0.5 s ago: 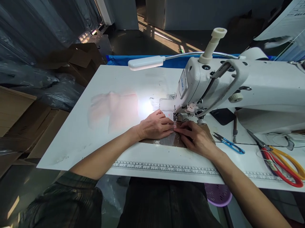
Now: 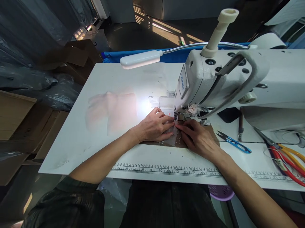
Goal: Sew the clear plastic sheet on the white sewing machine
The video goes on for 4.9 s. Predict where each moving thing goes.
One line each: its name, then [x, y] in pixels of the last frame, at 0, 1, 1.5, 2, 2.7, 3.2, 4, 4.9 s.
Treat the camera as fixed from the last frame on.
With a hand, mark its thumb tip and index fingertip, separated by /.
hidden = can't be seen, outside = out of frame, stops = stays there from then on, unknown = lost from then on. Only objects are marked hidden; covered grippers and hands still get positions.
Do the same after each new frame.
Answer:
left hand: [173, 134]/[174, 126] [172, 132]/[173, 129] [172, 132]/[170, 136] [174, 131]/[170, 135] [173, 131]/[171, 131] [172, 136]/[172, 135] [174, 136]/[175, 136] [174, 143]/[170, 139]
right hand: [182, 134]/[176, 127] [190, 128]/[181, 126] [184, 128]/[180, 128] [183, 129]/[180, 128] [186, 126]/[181, 125] [184, 128]/[176, 122] [183, 129]/[175, 123] [182, 132]/[175, 126]

